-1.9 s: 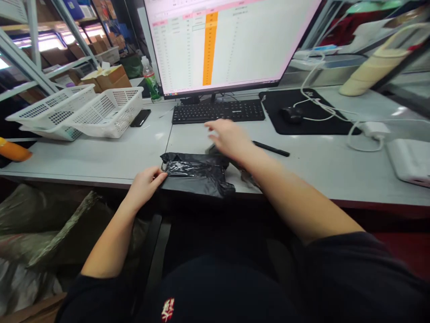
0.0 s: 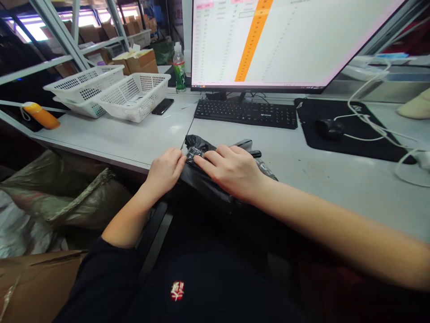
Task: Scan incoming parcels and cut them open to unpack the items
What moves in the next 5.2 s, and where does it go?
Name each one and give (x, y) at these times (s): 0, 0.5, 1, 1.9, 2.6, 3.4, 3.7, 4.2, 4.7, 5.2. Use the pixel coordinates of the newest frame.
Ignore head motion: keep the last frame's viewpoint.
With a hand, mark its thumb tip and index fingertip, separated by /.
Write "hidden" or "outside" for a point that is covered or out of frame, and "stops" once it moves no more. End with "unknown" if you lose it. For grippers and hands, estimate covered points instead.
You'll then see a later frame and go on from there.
black plastic mailer bag: (207, 178) (210, 175) (210, 176) (200, 179) (205, 187) (196, 172) (208, 161) (203, 174) (208, 171) (220, 161)
black pen-style knife: (251, 154) (278, 109) (316, 159) stops
light blue product box: hidden hidden hidden (191, 186) (200, 174) (196, 162) (201, 162) (212, 170) (202, 160) (212, 142)
left hand: (184, 156)/(180, 164) (177, 159)/(173, 166) (184, 163)/(188, 154) (174, 167)/(175, 167) (196, 171)/(198, 163) (186, 182)/(181, 176) (202, 192)/(197, 180) (161, 176)/(150, 186) (200, 184)/(203, 149) (207, 153)/(202, 128)
right hand: (206, 161)/(199, 162) (290, 122)/(278, 116) (217, 152)/(218, 152) (214, 171)/(218, 174) (202, 166)/(205, 169) (210, 175)/(206, 162) (213, 189)/(216, 184) (243, 197)/(271, 191) (224, 185)/(223, 177) (242, 186)/(236, 181)

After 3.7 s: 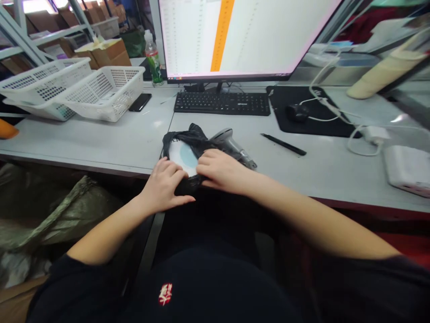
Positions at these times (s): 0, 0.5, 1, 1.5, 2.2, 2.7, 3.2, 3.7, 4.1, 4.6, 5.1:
black plastic mailer bag: (190, 157) (185, 172) (189, 168) (200, 156) (192, 139) (178, 146) (179, 155) (164, 170) (97, 158) (118, 147) (120, 146)
light blue product box: (183, 159) (194, 165) (183, 157) (191, 138) (182, 111) (178, 118) (173, 117) (182, 131) (190, 109) (177, 153) (177, 153)
grey barcode scanner: (233, 147) (233, 147) (233, 147) (233, 147) (233, 147) (233, 147) (233, 147) (233, 147) (233, 147) (233, 147) (216, 132)
left hand: (188, 189)/(182, 177) (143, 179)/(131, 191) (183, 182)/(181, 146) (187, 149)/(178, 124) (171, 134)/(172, 133) (181, 149)/(170, 138) (166, 148)/(161, 146) (146, 151)/(147, 160) (77, 165)/(68, 152) (154, 160)/(145, 147) (151, 161)/(149, 150)
right hand: (197, 185)/(200, 178) (224, 190)/(249, 179) (205, 180)/(203, 173) (223, 179)/(217, 174) (216, 131)/(210, 132) (190, 144)/(180, 145) (197, 149)/(184, 130) (196, 126)/(189, 106) (205, 105)/(209, 91) (205, 150)/(206, 125) (209, 122)/(206, 124)

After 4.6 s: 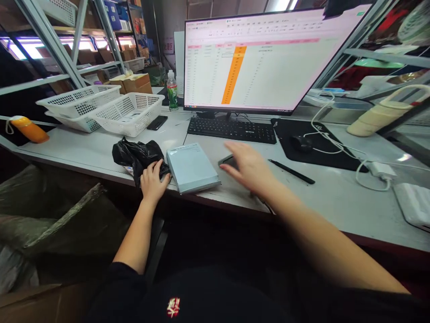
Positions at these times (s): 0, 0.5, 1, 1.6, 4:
light blue product box: (192, 168) (192, 168) (192, 168) (192, 168) (171, 164)
grey barcode scanner: (230, 162) (235, 155) (195, 148) (239, 166) (238, 164)
left hand: (168, 173)/(161, 160) (165, 173)/(164, 163) (165, 174)/(164, 163) (163, 171)/(146, 153) (162, 174)/(145, 159)
right hand: (219, 169)/(221, 146) (223, 144)/(220, 145) (182, 137)/(183, 139) (248, 146)/(245, 148) (188, 169)/(190, 153)

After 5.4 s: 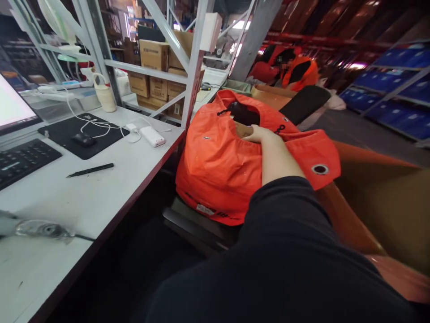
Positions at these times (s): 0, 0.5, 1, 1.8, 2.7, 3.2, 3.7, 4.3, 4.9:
black pen-style knife: (91, 170) (91, 170) (91, 170) (91, 170) (91, 170) (91, 170) (91, 170) (80, 177) hidden
grey barcode scanner: (30, 228) (30, 228) (30, 228) (3, 241) (35, 214) stops
cardboard parcel with white label: (242, 130) (266, 113) hidden hidden hidden hidden hidden hidden outside
right hand: (239, 138)/(245, 124) (255, 106)/(287, 77) outside outside outside (43, 174)/(34, 176) (20, 171)/(14, 170) (93, 175)/(85, 170) unknown

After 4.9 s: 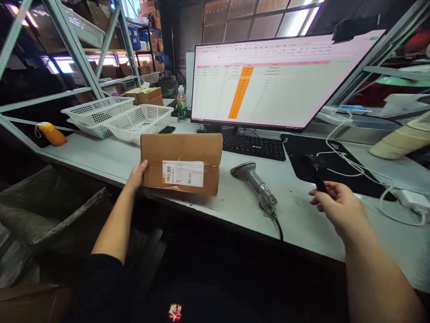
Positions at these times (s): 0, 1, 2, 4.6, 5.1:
black pen-style knife: hidden (250, 201) (208, 219) (227, 161) (217, 228)
cardboard parcel with white label: (181, 163) (189, 187) (191, 182) (195, 186) (206, 183)
left hand: (150, 160)/(152, 157) (182, 170)/(183, 160) (189, 213)/(193, 201) (175, 207)/(177, 198) (188, 206)/(190, 203)

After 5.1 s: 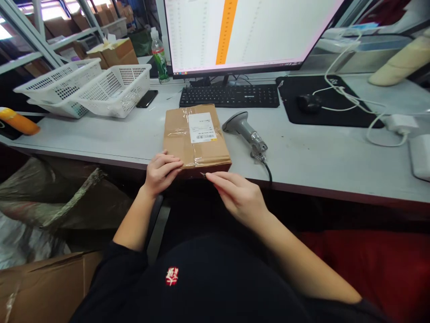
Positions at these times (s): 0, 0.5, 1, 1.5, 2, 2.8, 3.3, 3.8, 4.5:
black pen-style knife: (207, 176) (208, 165) (226, 168) (251, 155) (252, 170) (240, 130) (204, 137) (189, 144) (194, 139)
cardboard parcel with white label: (196, 140) (205, 139) (206, 140) (206, 140) (208, 146) (192, 159) (184, 154) (201, 152) (190, 151)
left hand: (180, 167)/(182, 164) (193, 159)/(195, 157) (191, 156)/(193, 156) (192, 155)/(194, 155) (174, 127)/(171, 122) (143, 179)/(145, 165) (154, 190)/(162, 170) (183, 178)/(174, 177) (173, 185)/(170, 175)
right hand: (218, 185)/(201, 175) (216, 172)/(201, 163) (235, 172)/(220, 162) (246, 160)/(234, 149) (255, 163)/(247, 157) (236, 131)/(231, 133) (214, 144)/(202, 136) (162, 161)/(161, 164) (168, 155)/(174, 163)

